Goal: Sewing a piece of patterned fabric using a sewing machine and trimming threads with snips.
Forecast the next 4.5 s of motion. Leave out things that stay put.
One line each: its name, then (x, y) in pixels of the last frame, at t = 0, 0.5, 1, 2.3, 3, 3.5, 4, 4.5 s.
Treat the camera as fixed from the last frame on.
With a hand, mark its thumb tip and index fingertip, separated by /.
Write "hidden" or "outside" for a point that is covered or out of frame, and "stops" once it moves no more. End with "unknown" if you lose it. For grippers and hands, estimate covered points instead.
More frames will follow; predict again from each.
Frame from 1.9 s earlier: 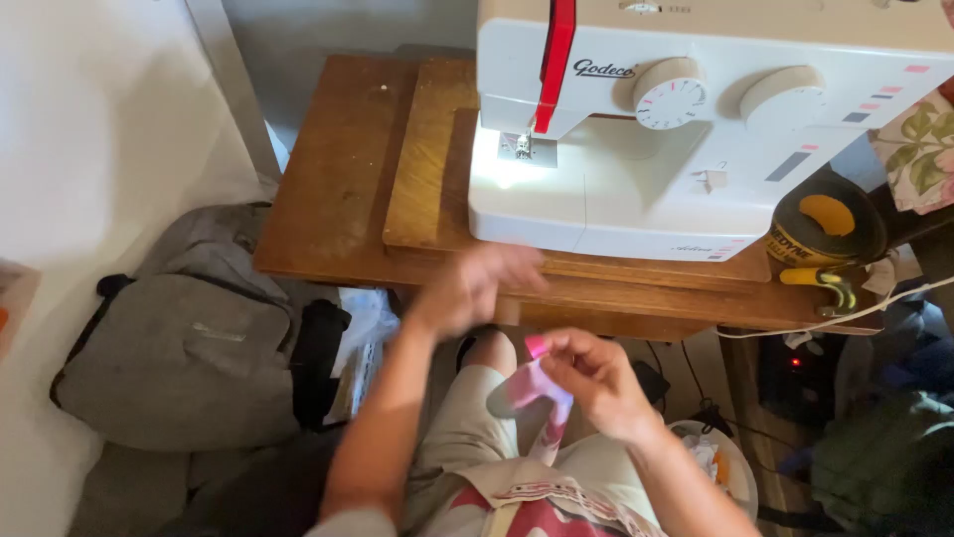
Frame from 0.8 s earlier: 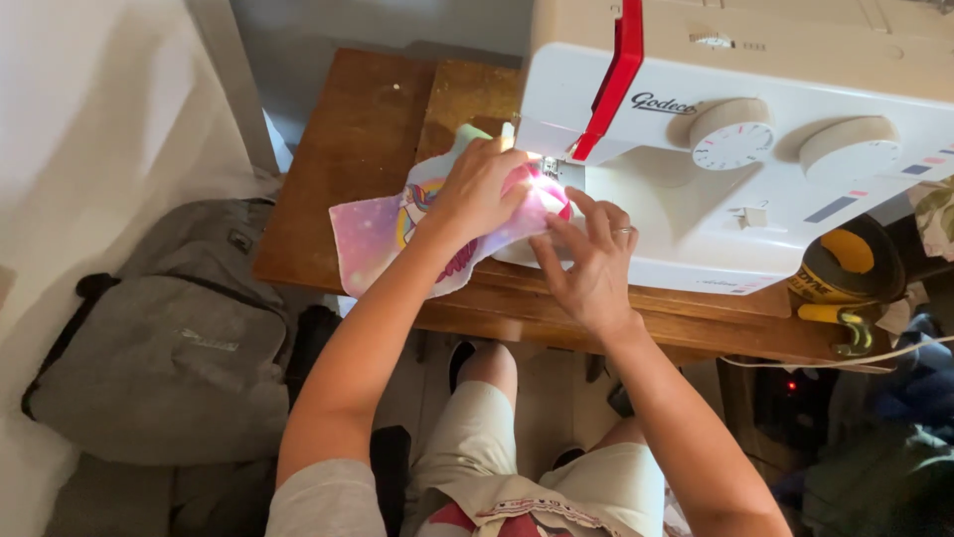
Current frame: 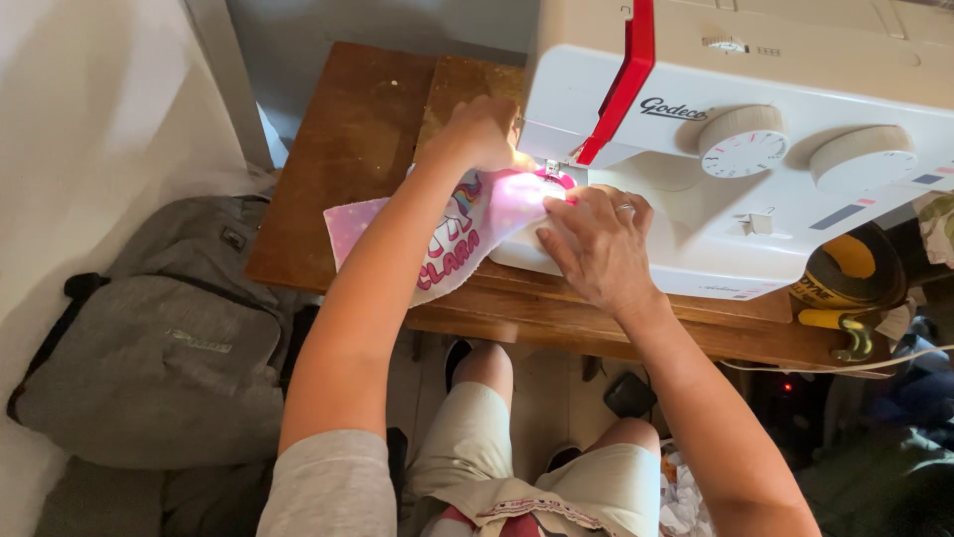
pink unicorn-print fabric with ribbon: (444, 231) (426, 218) (429, 205) (422, 188) (426, 193) stops
left hand: (538, 170)/(515, 145) (537, 130)/(539, 128) (535, 200)/(537, 192) (511, 189)/(537, 193) (520, 195)/(534, 191) (523, 198)/(539, 199) (523, 202)/(536, 200) (509, 203)/(542, 191)
right hand: (545, 231)/(548, 209) (549, 226)/(561, 198) (572, 215)/(572, 197) (614, 126)/(628, 116) (577, 180)/(589, 181) (576, 186)/(589, 189) (564, 191)/(569, 171) (677, 173)/(785, 139)

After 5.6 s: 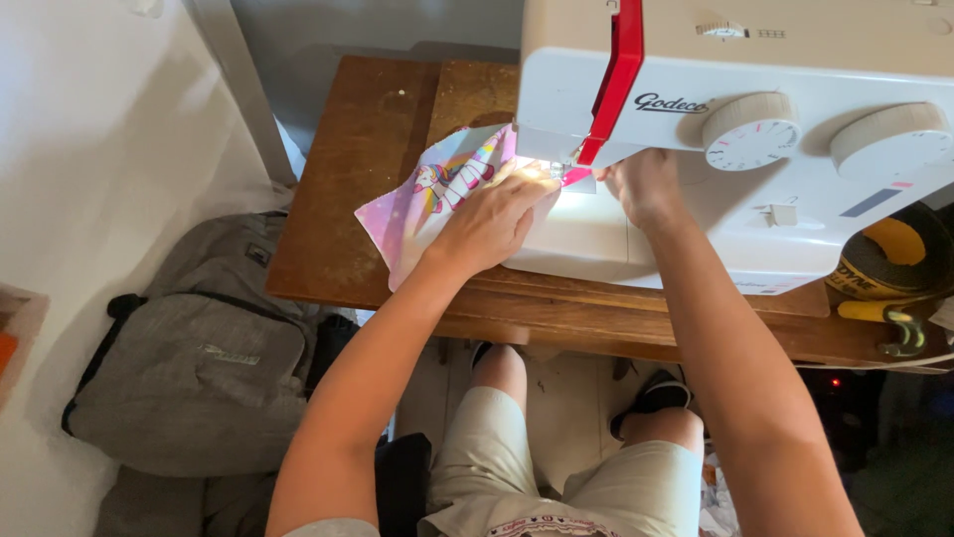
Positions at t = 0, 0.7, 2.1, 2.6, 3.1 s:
right hand: (629, 147)/(613, 134) (611, 148)/(610, 153) (581, 206)/(573, 203) (584, 208)/(574, 206) (581, 203)/(568, 198)

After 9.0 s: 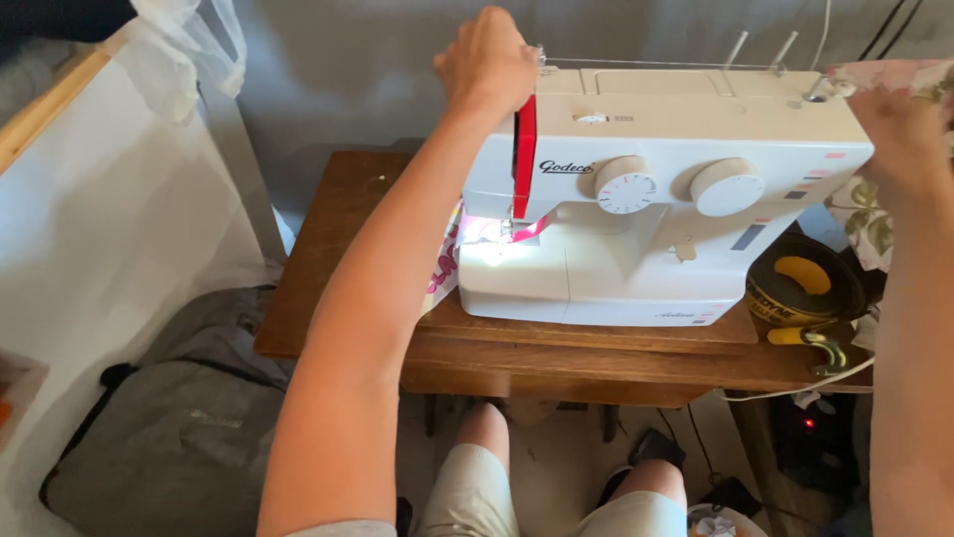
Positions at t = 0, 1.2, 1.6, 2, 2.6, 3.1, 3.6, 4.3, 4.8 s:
white sewing thread: (543, 61) (534, 70) (525, 229) (527, 79) (535, 75) (495, 190) (513, 290) (522, 221) (526, 228)
left hand: (525, 54)/(510, 54) (513, 309)/(524, 336) (502, 236)/(513, 250) (449, 183)/(429, 168) (509, 82)/(500, 88) (477, 187)/(486, 210) (510, 320)/(513, 326) (485, 224)/(491, 223) (518, 233)/(529, 225)
right hand: (846, 112)/(824, 110) (767, 89)/(741, 68) (768, 87)/(750, 66) unknown

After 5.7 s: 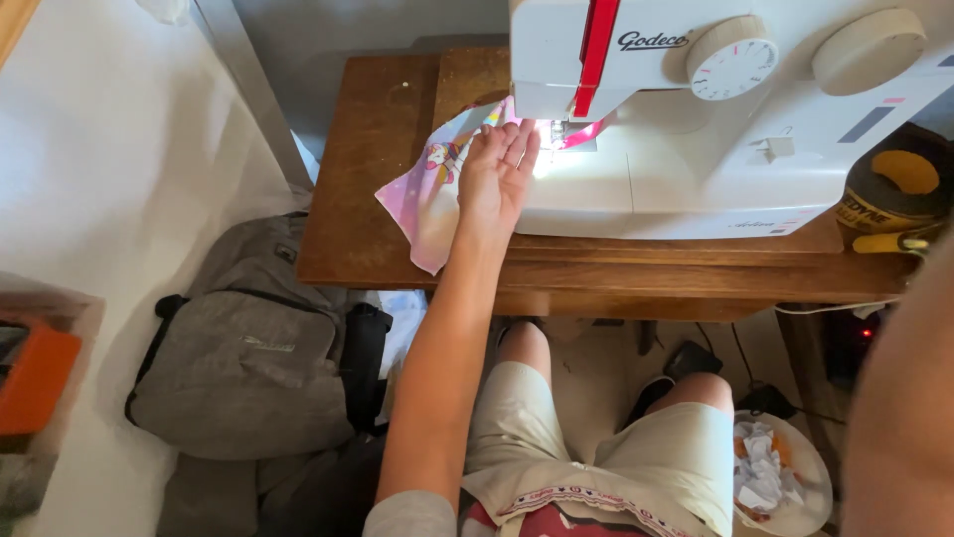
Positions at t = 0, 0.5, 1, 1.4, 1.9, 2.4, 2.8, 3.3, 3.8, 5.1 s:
white sewing thread: (543, 131) (543, 145) (545, 170) (516, 207) (579, 164) (563, 173) (552, 150) (566, 135) (566, 134) (557, 134)
left hand: (485, 123)/(499, 138) (500, 134)/(509, 141) (515, 195)/(516, 207) (527, 228)/(529, 241) (512, 248)/(513, 254) (565, 183)/(563, 173) (546, 155)/(544, 155) (555, 127)/(541, 110) (558, 136)/(544, 116) (533, 140)/(553, 111)

